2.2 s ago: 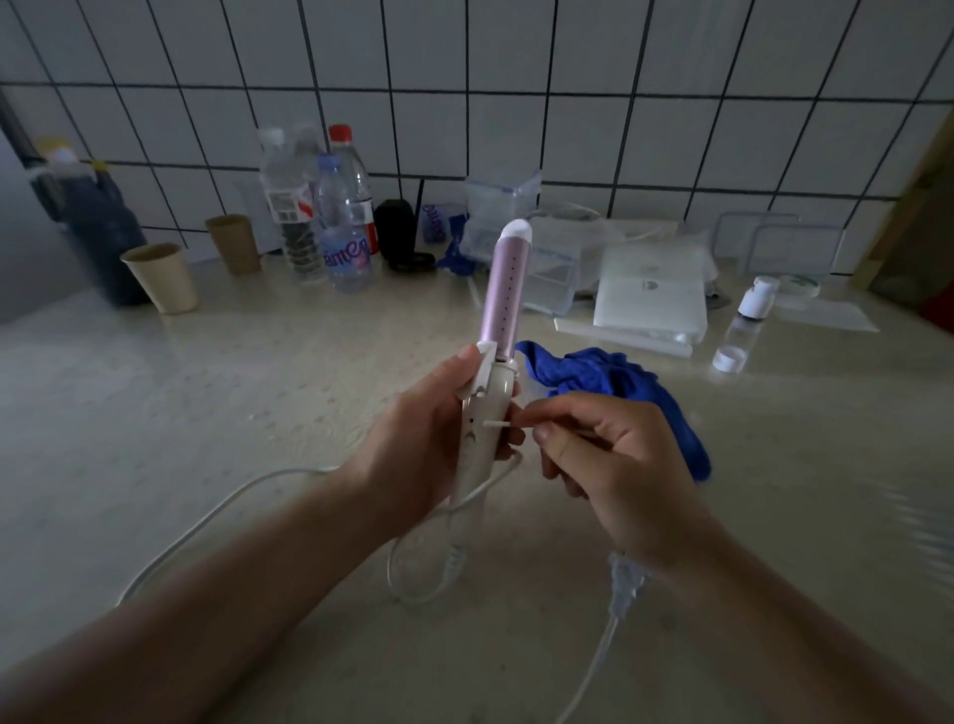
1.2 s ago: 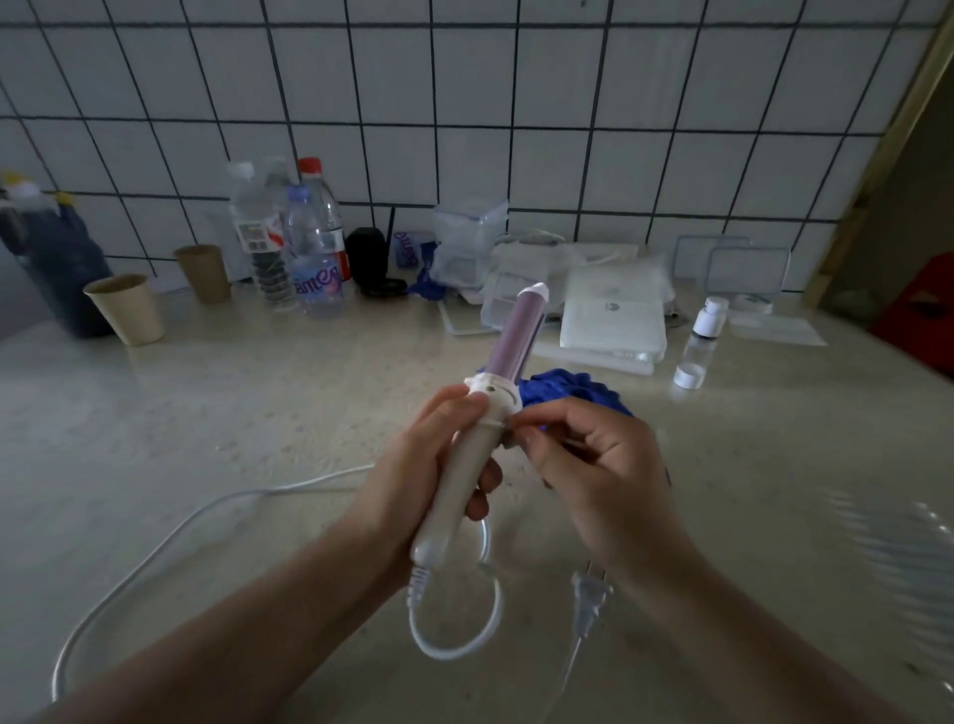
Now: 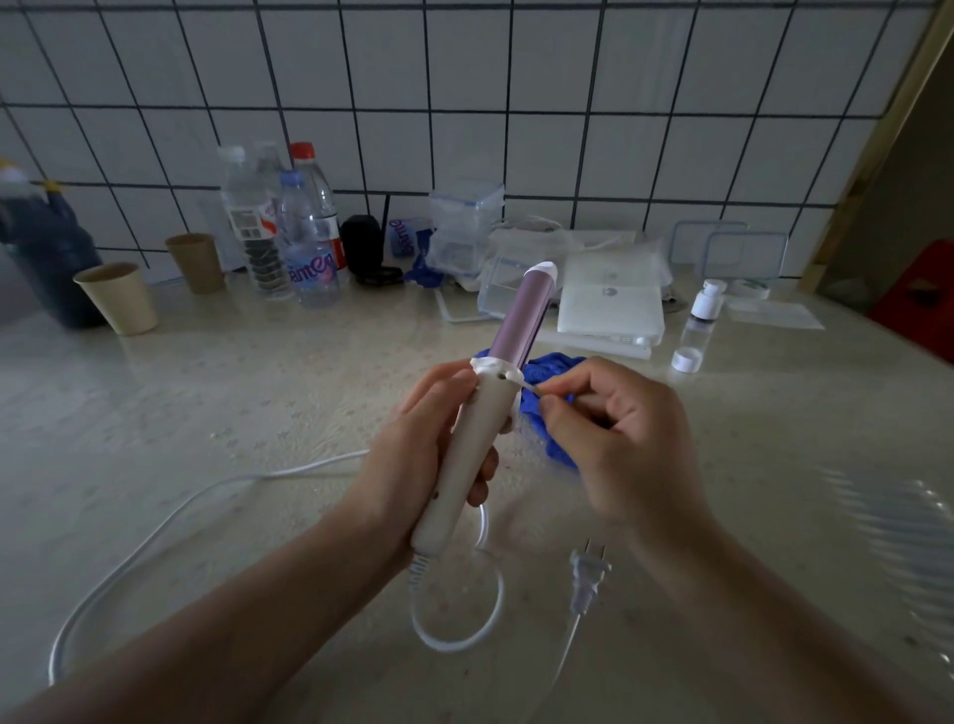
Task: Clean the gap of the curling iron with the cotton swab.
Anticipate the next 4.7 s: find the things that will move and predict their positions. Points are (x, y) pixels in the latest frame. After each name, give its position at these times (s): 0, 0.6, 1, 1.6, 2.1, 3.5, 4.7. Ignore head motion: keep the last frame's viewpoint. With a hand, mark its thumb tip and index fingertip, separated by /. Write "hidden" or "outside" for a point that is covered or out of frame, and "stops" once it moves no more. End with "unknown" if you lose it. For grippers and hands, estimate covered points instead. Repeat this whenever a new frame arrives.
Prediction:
white and pink curling iron: (486, 406) (480, 413) (468, 407) (458, 405) (460, 409) (456, 412) (487, 406)
white cotton swab: (529, 387) (499, 415) (468, 441) (461, 458) (450, 494) (448, 494) (490, 435)
left hand: (474, 371)/(501, 377) (472, 372)/(513, 428) (463, 370)/(499, 404) (453, 375)/(489, 417) (450, 385)/(496, 418) (447, 373)/(495, 414) (479, 380)/(508, 433)
right hand: (542, 402)/(539, 420) (511, 424)/(510, 437) (483, 452)/(479, 462) (479, 472)/(475, 474) (463, 497)/(467, 506) (460, 506)/(465, 516) (509, 441)/(510, 451)

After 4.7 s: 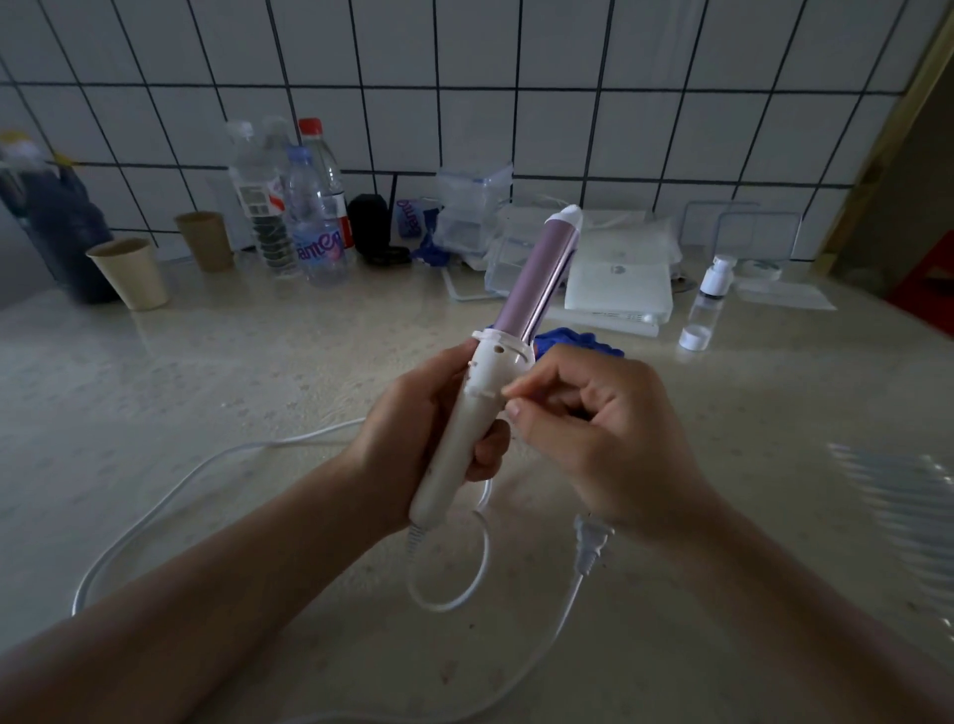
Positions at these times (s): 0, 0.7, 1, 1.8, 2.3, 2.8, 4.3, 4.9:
white and pink curling iron: (493, 370) (487, 386) (485, 389) (476, 388) (474, 391) (463, 385) (473, 391) (471, 399)
white cotton swab: (496, 397) (530, 362) (511, 380) (480, 414) (487, 407) (458, 445) (479, 420) (503, 392)
left hand: (486, 346)/(514, 397) (486, 344)/(527, 385) (492, 350)/(529, 383) (480, 343)/(514, 388) (482, 349)/(514, 393) (476, 351)/(501, 387) (457, 353)/(505, 388) (454, 355)/(511, 399)
right hand: (515, 404)/(516, 412) (538, 378)/(538, 393) (527, 391)/(529, 405) (496, 421)/(498, 429) (500, 418)/(502, 428) (475, 453)/(475, 462) (492, 431)/(493, 444) (514, 405)/(515, 415)

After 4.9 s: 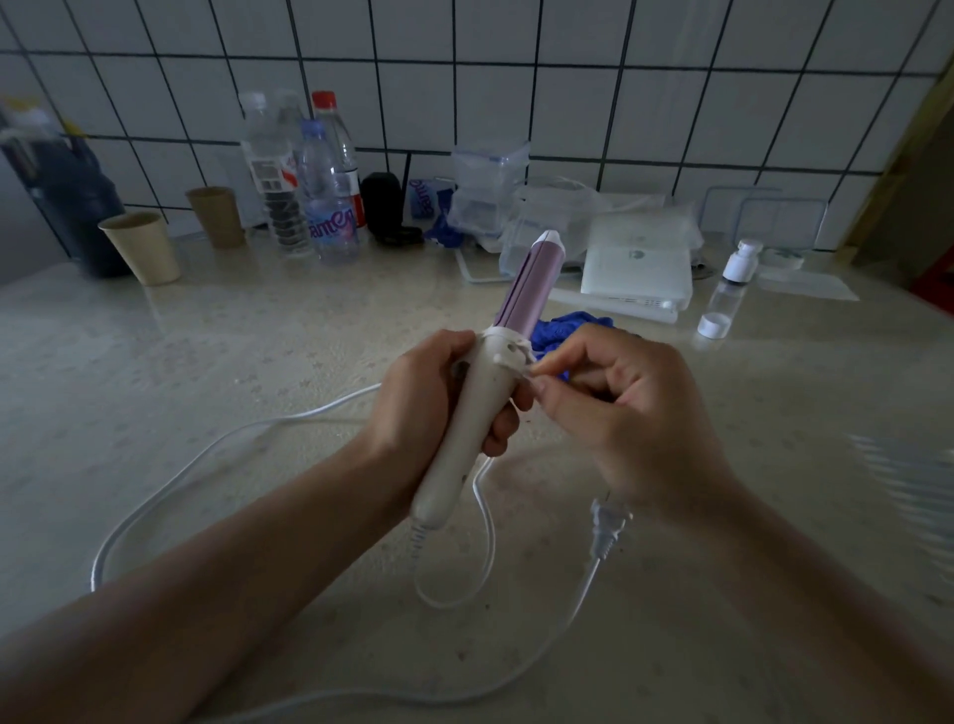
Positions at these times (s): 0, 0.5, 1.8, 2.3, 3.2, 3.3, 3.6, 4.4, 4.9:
white and pink curling iron: (489, 379) (482, 377) (464, 366) (458, 364) (468, 355) (466, 357) (475, 366) (485, 369) (497, 380)
white cotton swab: (523, 373) (467, 459) (453, 482) (458, 471) (468, 435) (479, 418) (501, 387) (486, 417) (536, 356)
left hand: (472, 335)/(531, 381) (467, 335)/(502, 390) (449, 327)/(506, 352) (442, 330)/(498, 345) (444, 330)/(502, 351) (448, 335)/(504, 351) (461, 334)/(531, 348) (479, 309)/(525, 380) (496, 318)/(537, 382)
right hand: (533, 386)/(535, 397) (485, 462)/(485, 468) (474, 487)/(475, 492) (474, 482)/(478, 485) (483, 444)/(485, 450) (497, 428)/(499, 435) (517, 397)/(520, 410) (505, 425)/(500, 433) (545, 367)/(547, 381)

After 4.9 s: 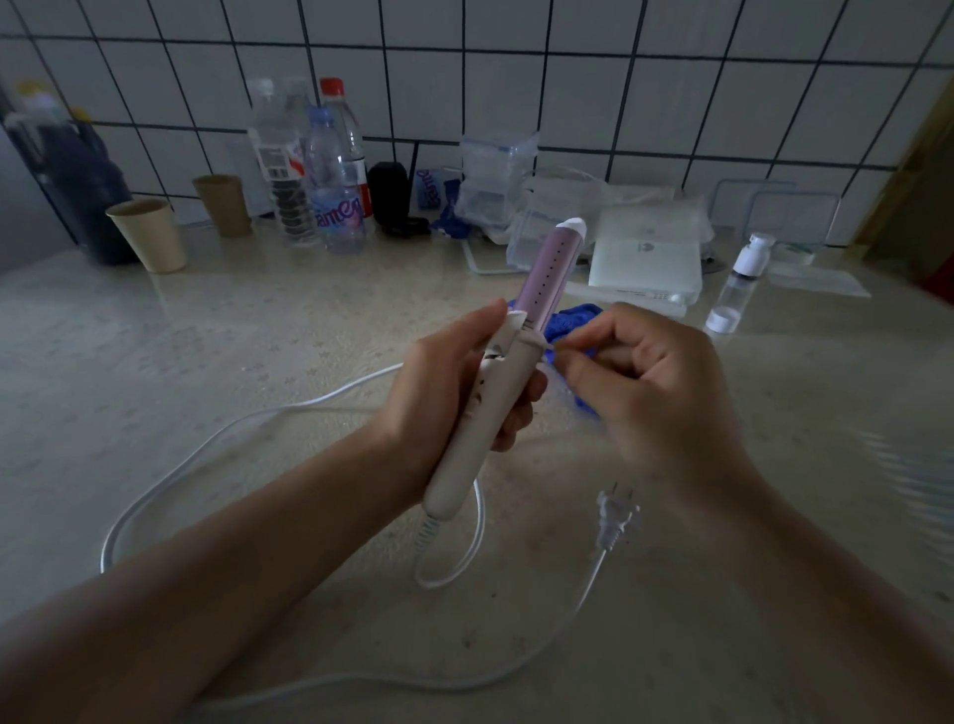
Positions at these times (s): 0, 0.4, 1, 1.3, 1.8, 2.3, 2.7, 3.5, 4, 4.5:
white and pink curling iron: (507, 370) (506, 372) (500, 373) (497, 370) (510, 363) (521, 365) (525, 369) (549, 390) stops
white cotton swab: (547, 346) (539, 358) (488, 426) (475, 457) (524, 372) (558, 340) (570, 331) (634, 308) (615, 320) (675, 282)
left hand: (507, 307)/(547, 373) (511, 307)/(546, 372) (518, 313)/(522, 370) (512, 305)/(530, 356) (510, 296)/(552, 365) (513, 300)/(560, 372) (524, 323)/(557, 389) (584, 367)/(574, 389) (586, 362)/(570, 385) (583, 381)/(575, 392)
right hand: (555, 357)/(558, 371) (546, 373)/(549, 385) (507, 438)/(503, 443) (493, 460)/(497, 468) (536, 386)/(543, 399) (565, 349)/(570, 368) (586, 338)/(584, 352) (647, 321)/(650, 334) (635, 332)/(635, 338) (679, 302)/(685, 313)

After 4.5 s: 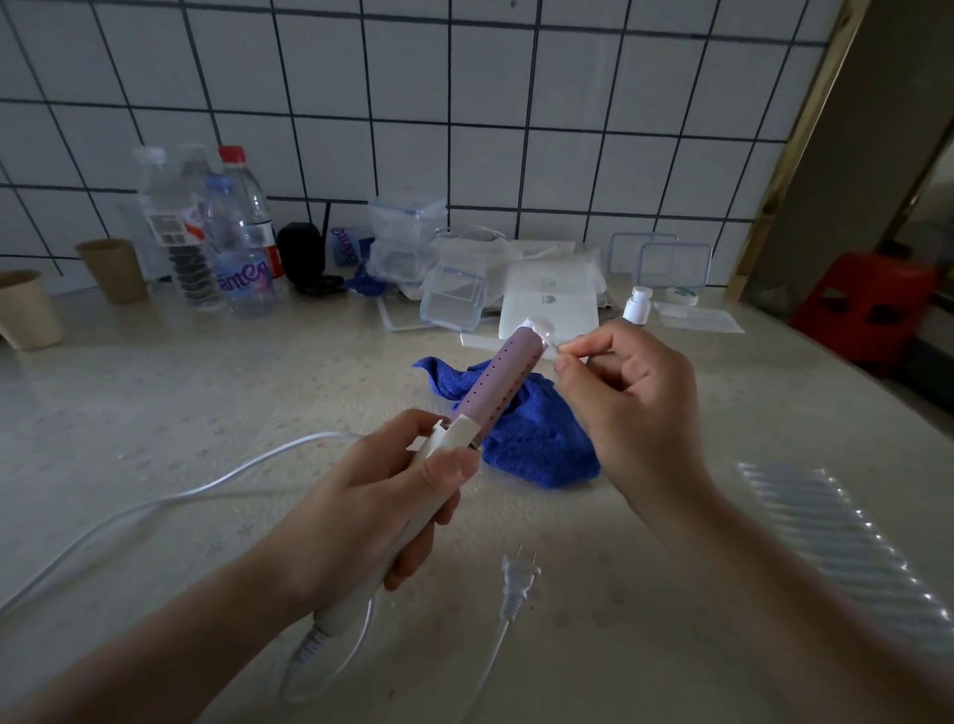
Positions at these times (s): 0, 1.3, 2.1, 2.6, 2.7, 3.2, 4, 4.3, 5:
white cotton swab: (553, 345) (468, 413) (493, 389) (543, 355) (544, 351) (467, 414) (500, 387) (478, 408) (475, 413)
left hand: (463, 455)/(466, 460) (436, 414)/(452, 471) (415, 400)/(448, 465) (418, 405)/(453, 470) (417, 403)/(452, 474) (411, 396)/(450, 488) (463, 480)/(443, 428) (461, 488)/(434, 432) (456, 463)/(461, 466)
right hand: (560, 362)/(563, 375) (487, 424)/(484, 438) (512, 399)/(511, 413) (554, 366)/(554, 376) (557, 362)/(557, 374) (488, 428)/(485, 434) (515, 399)/(513, 407) (496, 420)/(493, 427) (491, 426)/(490, 435)

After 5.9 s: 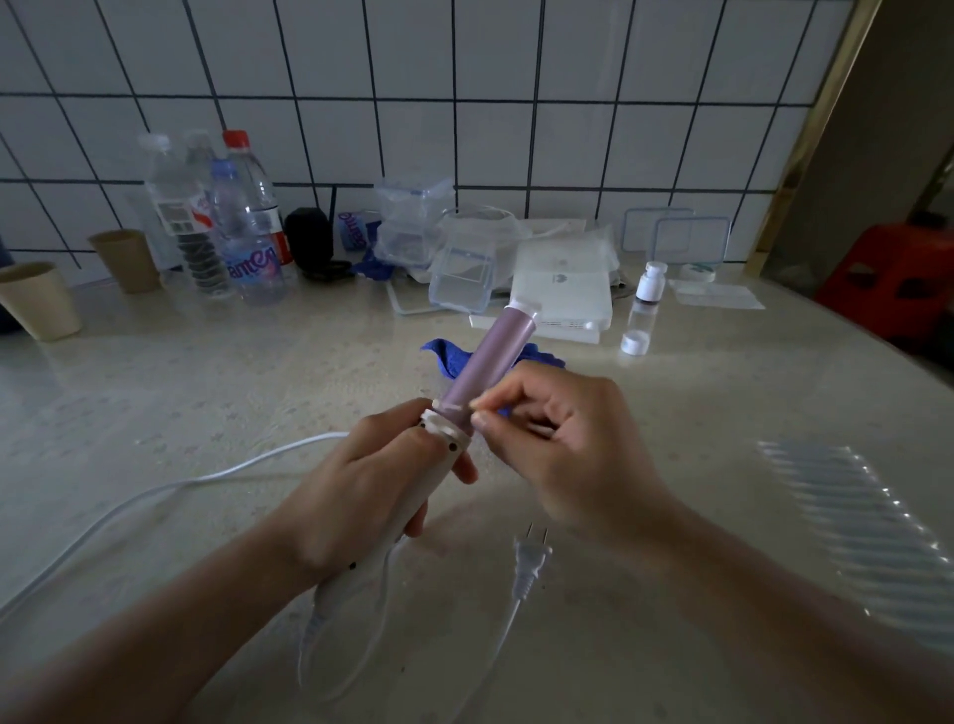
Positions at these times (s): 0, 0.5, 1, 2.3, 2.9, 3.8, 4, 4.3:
white and pink curling iron: (428, 448) (423, 445) (429, 439) (414, 439) (423, 436) (421, 432) (426, 430) (430, 423)
white cotton swab: (462, 409) (526, 347) (492, 370) (493, 373) (521, 347) (483, 384) (527, 342) (524, 346)
left hand: (446, 423)/(473, 455) (472, 458)/(459, 432) (455, 426)/(461, 435) (449, 448)/(432, 427) (431, 412)/(431, 414) (477, 461)/(440, 441) (473, 430)/(438, 462) (454, 416)/(434, 447)
right hand: (481, 419)/(479, 426) (539, 360)/(545, 375) (510, 376)/(503, 391) (511, 384)/(509, 399) (535, 359)/(532, 372) (500, 394)/(499, 411) (542, 352)/(541, 368) (538, 357)/(538, 371)

